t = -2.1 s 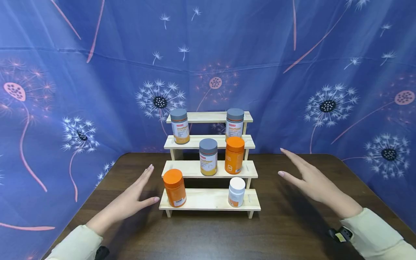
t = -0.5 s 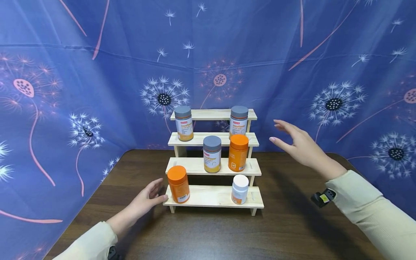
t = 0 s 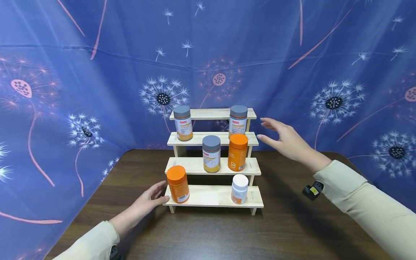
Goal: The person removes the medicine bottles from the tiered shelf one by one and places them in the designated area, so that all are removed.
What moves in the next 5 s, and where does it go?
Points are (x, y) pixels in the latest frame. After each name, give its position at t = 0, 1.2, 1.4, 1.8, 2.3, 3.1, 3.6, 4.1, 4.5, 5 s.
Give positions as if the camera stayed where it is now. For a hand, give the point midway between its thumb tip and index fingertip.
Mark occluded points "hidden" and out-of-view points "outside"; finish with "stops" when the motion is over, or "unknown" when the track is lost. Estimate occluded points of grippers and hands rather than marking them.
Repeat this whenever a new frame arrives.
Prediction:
gray-capped white and yellow medicine bottle: (238, 121) (238, 121) (238, 121) (238, 120) (238, 120) (240, 121) (246, 122) (254, 122) (265, 123) (278, 125)
right hand: (264, 127) (251, 117) (249, 119) (244, 119) (242, 119) (244, 120) (251, 118) (259, 119) (271, 120) (284, 122)

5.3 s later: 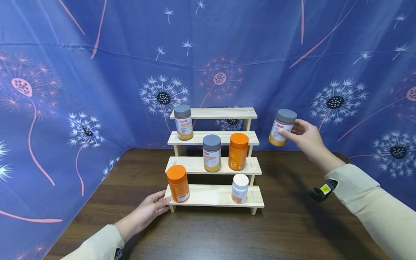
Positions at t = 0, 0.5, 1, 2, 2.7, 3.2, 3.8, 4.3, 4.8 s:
gray-capped white and yellow medicine bottle: (283, 128) (289, 132) (296, 136) (301, 145) (307, 153) (305, 154) (308, 157) (307, 158) hidden
right hand: (289, 125) (297, 128) (303, 133) (309, 145) (314, 151) (312, 153) (315, 155) (315, 156) unknown

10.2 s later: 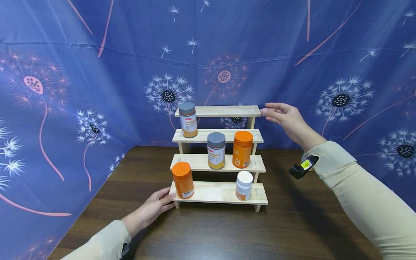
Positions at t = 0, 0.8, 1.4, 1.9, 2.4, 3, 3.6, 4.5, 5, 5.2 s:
right hand: (268, 106) (253, 104) (240, 106) (231, 106) (222, 106) (208, 107) (199, 108) (190, 113) (193, 114) (194, 112)

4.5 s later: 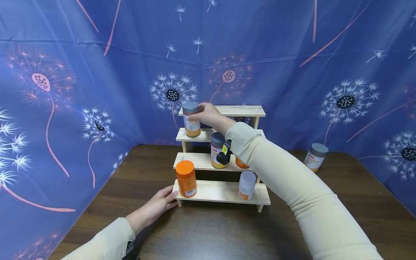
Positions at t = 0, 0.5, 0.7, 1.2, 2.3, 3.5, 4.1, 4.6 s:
gray-capped white and yellow medicine bottle: (192, 119) (195, 120) (196, 119) (200, 119) (218, 116) (243, 112) (259, 117) (267, 120)
right hand: (194, 112) (198, 113) (198, 111) (203, 110) (222, 108) (250, 104) (266, 108) (273, 111)

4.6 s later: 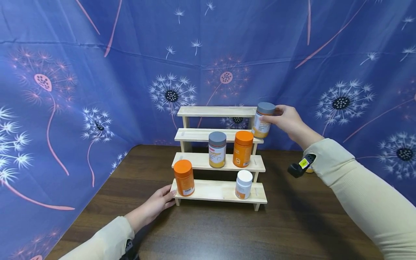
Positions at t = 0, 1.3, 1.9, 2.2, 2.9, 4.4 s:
gray-capped white and yellow medicine bottle: (263, 121) (279, 129) (286, 141) (289, 145) (290, 154) (293, 157)
right hand: (270, 112) (287, 121) (294, 134) (296, 138) (299, 149) (304, 150)

